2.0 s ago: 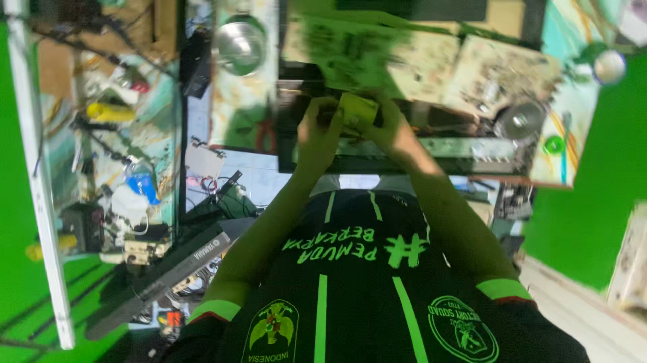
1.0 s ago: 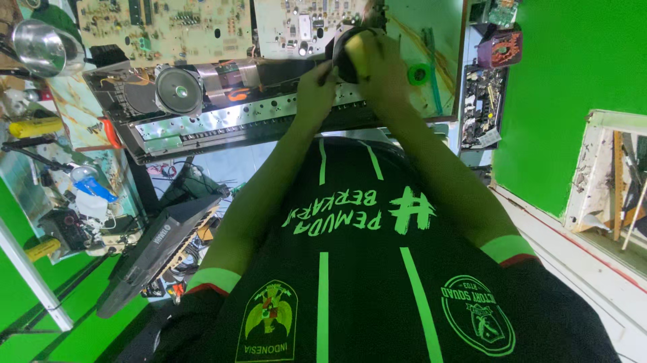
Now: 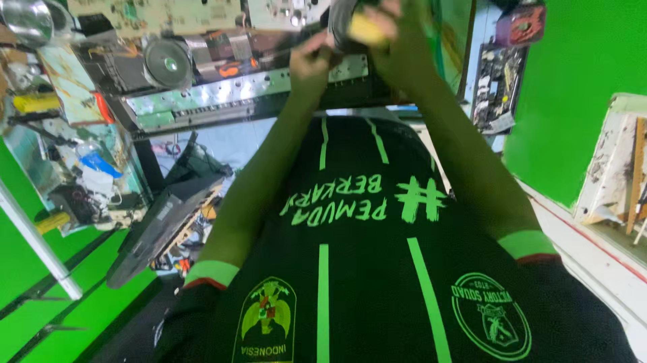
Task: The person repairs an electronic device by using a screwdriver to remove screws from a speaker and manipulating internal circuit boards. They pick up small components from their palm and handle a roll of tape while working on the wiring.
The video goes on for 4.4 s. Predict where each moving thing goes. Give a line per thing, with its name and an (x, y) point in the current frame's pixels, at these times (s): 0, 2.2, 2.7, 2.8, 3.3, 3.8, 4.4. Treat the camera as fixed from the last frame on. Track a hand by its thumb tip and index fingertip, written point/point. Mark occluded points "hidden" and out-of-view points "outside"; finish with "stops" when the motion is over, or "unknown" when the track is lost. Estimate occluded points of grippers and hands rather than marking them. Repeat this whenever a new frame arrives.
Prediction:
yellow sponge: (368, 28) hidden hidden hidden (355, 64) (387, 57) (273, 55)
left hand: (338, 28)/(345, 15) (347, 53)/(352, 41) (350, 54)/(356, 49) (351, 55)/(358, 60) (347, 54)/(348, 47) (336, 58)/(337, 52) (238, 71)/(225, 50)

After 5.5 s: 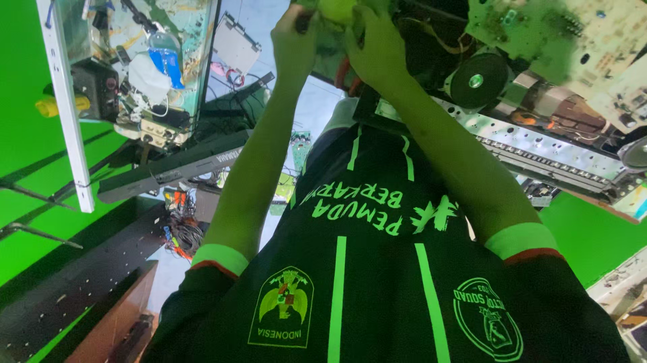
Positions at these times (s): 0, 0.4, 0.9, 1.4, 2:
yellow sponge: (338, 10) (340, 0) (323, 19) stops
left hand: (317, 8)/(313, 2) (320, 7)/outside (461, 112)/(457, 105) (545, 201)/(548, 200) (646, 204)/outside
right hand: (346, 31)/(356, 1) (343, 31)/outside (482, 122)/(479, 118) (576, 246)/(563, 236) outside

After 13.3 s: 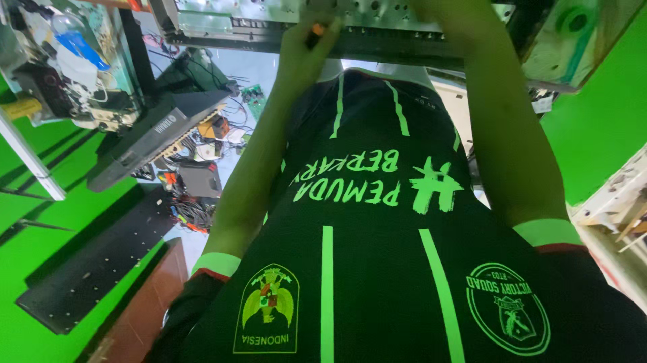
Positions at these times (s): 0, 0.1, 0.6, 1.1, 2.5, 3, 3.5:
orange and black screwdriver: (317, 31) (363, 45) (442, 74) (257, 30) hidden hidden (234, 12)
left hand: (342, 21)/(343, 21) (386, 40)/(384, 36) (454, 81)/(452, 58) (276, 22)/(283, 5) unknown
right hand: (406, 1)/outside (418, 30)/(416, 27) (512, 18)/(499, 23) (345, 7)/outside unknown

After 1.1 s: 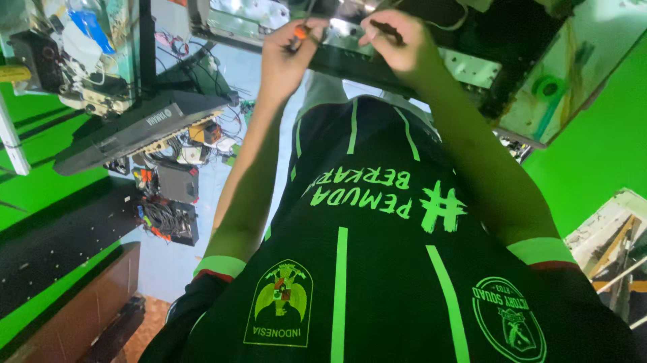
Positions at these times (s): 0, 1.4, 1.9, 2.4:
orange and black screwdriver: (300, 33) hidden hidden (288, 16)

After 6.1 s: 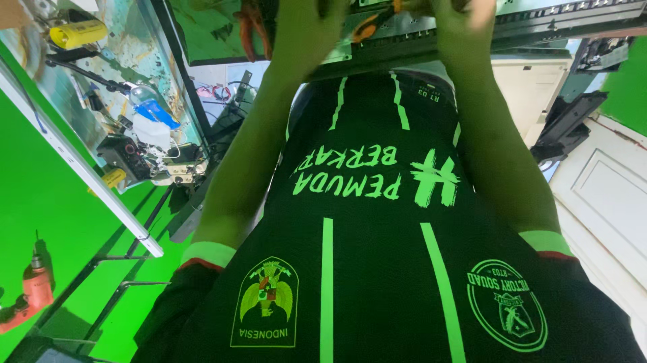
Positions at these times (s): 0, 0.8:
right hand: outside/(427, 1) outside

